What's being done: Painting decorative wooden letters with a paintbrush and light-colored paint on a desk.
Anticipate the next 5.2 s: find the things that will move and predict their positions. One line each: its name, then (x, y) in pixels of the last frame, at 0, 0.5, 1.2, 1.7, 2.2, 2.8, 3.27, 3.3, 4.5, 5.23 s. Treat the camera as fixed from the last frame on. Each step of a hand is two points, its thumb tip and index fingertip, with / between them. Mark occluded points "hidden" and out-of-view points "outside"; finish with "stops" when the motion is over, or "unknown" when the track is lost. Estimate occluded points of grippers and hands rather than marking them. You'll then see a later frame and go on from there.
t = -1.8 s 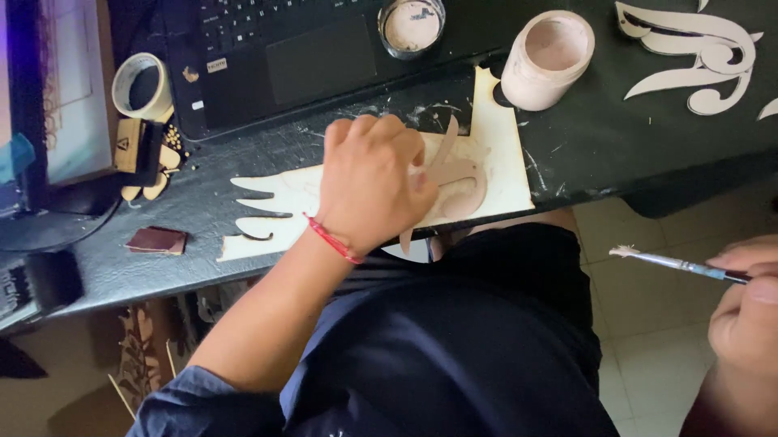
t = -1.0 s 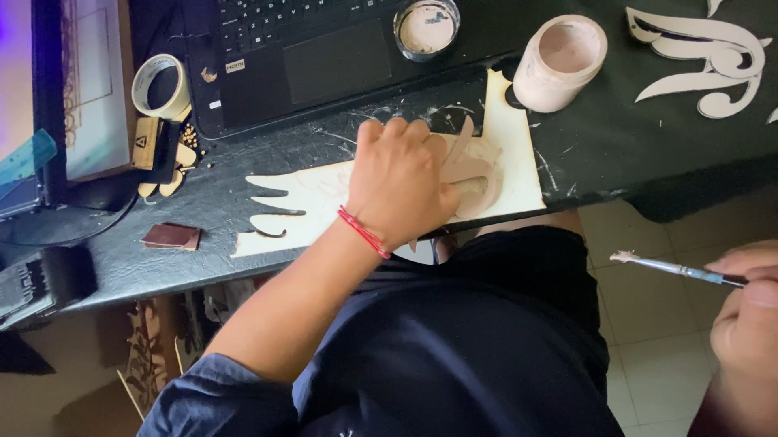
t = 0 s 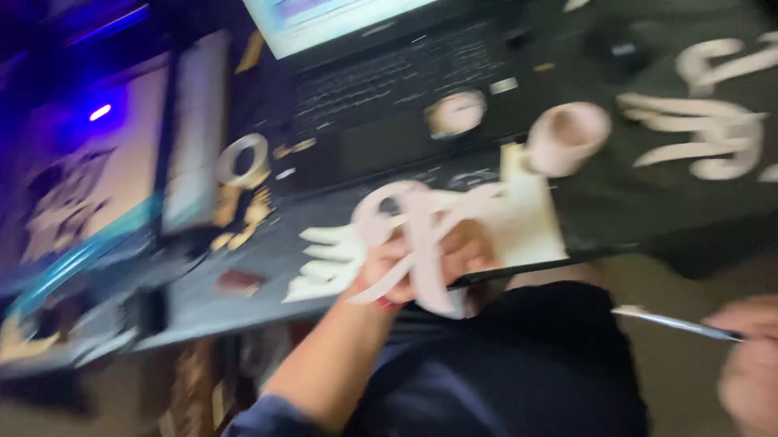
wooden letter X: (419, 246) (559, 189) outside outside outside outside (771, 106) stops
wooden curled letter I: (693, 109) (693, 109) (693, 109) (693, 109) (693, 109) hidden hidden hidden (672, 152) (777, 106)
left hand: (410, 249)/(452, 238) (579, 196)/(564, 207) outside outside outside/(775, 135) outside outside/(751, 95) outside/(751, 92) (655, 133)/(655, 140) (743, 119)/(762, 124)

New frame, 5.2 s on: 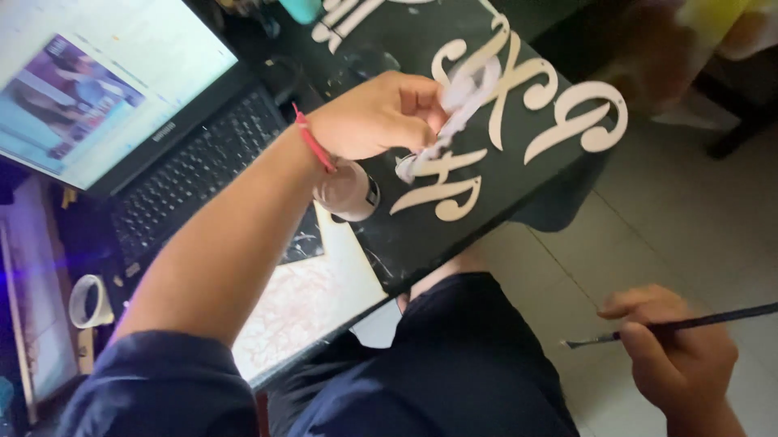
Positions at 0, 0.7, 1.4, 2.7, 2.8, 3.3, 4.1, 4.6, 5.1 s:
black-handled paintbrush: (675, 325) (663, 325) (563, 337) (315, 421) (323, 423) (347, 436) outside outside outside
wooden curled letter I: (459, 115) (457, 119) (374, 310) (275, 370) (275, 366) (286, 367) outside outside (296, 435)
left hand: (426, 143)/(446, 140) (414, 175)/(463, 146) (316, 333)/(334, 305) outside outside outside (187, 436)/(185, 423) (221, 425)/(202, 414) outside/(213, 409)
right hand: (625, 323)/(616, 319) (618, 323)/(611, 320) (542, 329)/(530, 334) (290, 420)/(326, 406) (298, 422)/(332, 410) (314, 434)/(343, 424) outside/(309, 388) (284, 435)/(283, 362) (297, 431)/(280, 374)

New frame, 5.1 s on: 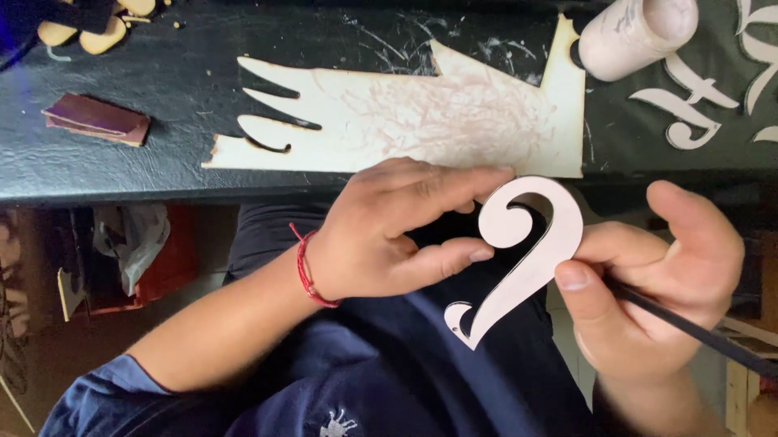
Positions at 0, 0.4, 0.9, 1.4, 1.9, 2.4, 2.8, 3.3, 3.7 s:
black-handled paintbrush: (656, 311) (649, 299) (661, 299) (644, 322) outside outside outside outside outside
wooden curled letter I: (532, 267) (530, 261) (540, 256) (521, 260) outside (731, 112) (707, 110) stops
left hand: (489, 252)/(504, 181) (493, 240)/(507, 178) (507, 282)/(518, 158) (522, 256)/(529, 159) (430, 205)/(422, 148) (391, 179)/(390, 154) (389, 178)/(389, 156) (387, 171)/(383, 164) (381, 166)/(379, 159)
right hand: (570, 265)/(664, 189) (568, 259)/(641, 186) (569, 256)/(640, 190) (550, 261)/(601, 202) outside outside (765, 80)/(769, 52) outside outside

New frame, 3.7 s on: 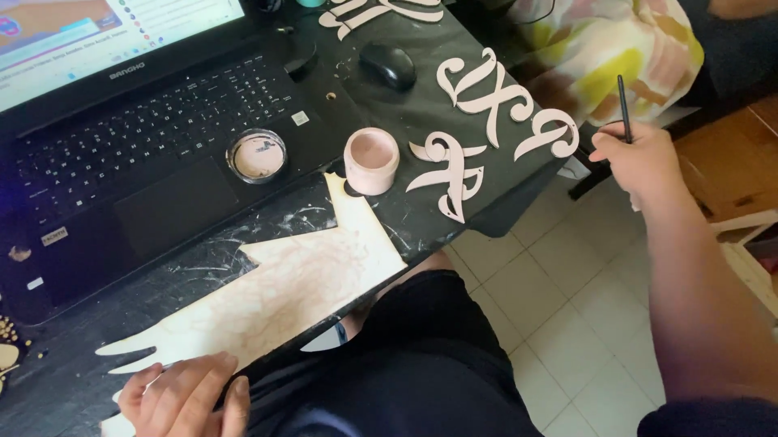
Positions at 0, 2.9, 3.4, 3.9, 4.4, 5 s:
black-handled paintbrush: (628, 141) hidden (613, 121) (726, 100) (281, 172) (173, 276)
wooden letter P: (550, 135) (550, 135) (553, 133) (600, 143) (309, 249) (265, 321)
left hand: (236, 366)/(232, 361) (237, 378)/(235, 378) (241, 369)/(237, 371) (281, 378)/(275, 365) outside/(311, 402) outside
right hand: (599, 138)/(595, 136) (699, 70)/(709, 65) (577, 128)/(588, 128) (639, 128)/(648, 120) (225, 246)/(255, 253) (128, 354)/(157, 344)

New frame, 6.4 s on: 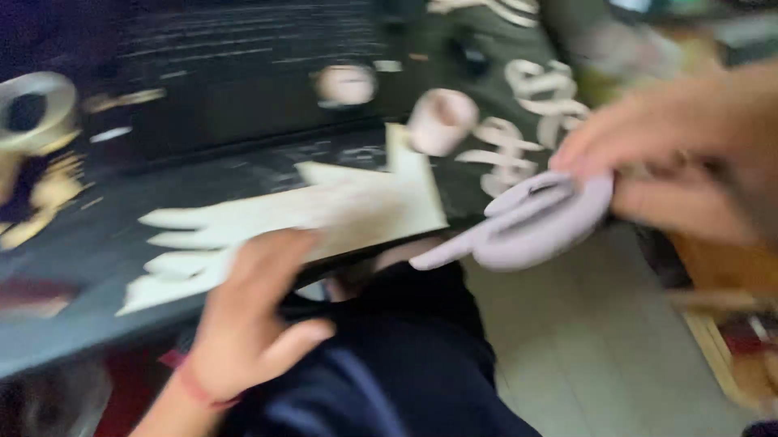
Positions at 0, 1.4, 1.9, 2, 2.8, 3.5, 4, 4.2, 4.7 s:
black-handled paintbrush: hidden (604, 91) (691, 72) (703, 68) (520, 121) (593, 102) (630, 87) (610, 92) (585, 41)
wooden letter X: (553, 107) (561, 101) (606, 81) (611, 79) (402, 170) (520, 120) (586, 95) (576, 98) (573, 97)
wooden letter P: (535, 218) (597, 157) stops
left hand: (322, 333)/(315, 240) (312, 283)/(300, 258) (318, 285)/(311, 260) (335, 286)/(327, 255) (376, 258)/(406, 214) (419, 283)/(415, 210) (373, 295)/(365, 246) (376, 289)/(368, 251) (374, 278)/(366, 254)
right hand: (594, 170)/(577, 167) (593, 110)/(587, 110) (643, 84)/(654, 80) (652, 81)/(659, 80) (475, 162)/(468, 147) (570, 113)/(563, 113) (624, 104)/(618, 108) (610, 107)/(616, 115) (568, 62)/(564, 63)

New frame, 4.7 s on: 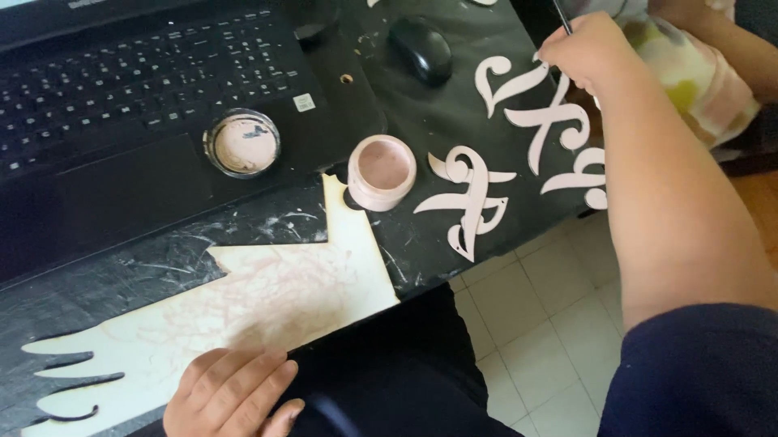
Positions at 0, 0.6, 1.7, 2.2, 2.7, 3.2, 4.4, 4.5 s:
black-handled paintbrush: (569, 29) (747, 58) outside (318, 405) (365, 381) outside outside (339, 436)
wooden letter V: (511, 83) (547, 145) outside outside outside outside outside outside
left hand: (302, 399)/(291, 367) (294, 412)/(299, 368) outside outside outside outside outside outside
right hand: (548, 57)/(544, 59) (656, 31)/(646, 52) outside/(261, 408) (250, 391)/(269, 355) (339, 364)/(318, 318) outside/(262, 421) (346, 422)/(298, 411) (341, 418)/(294, 407)

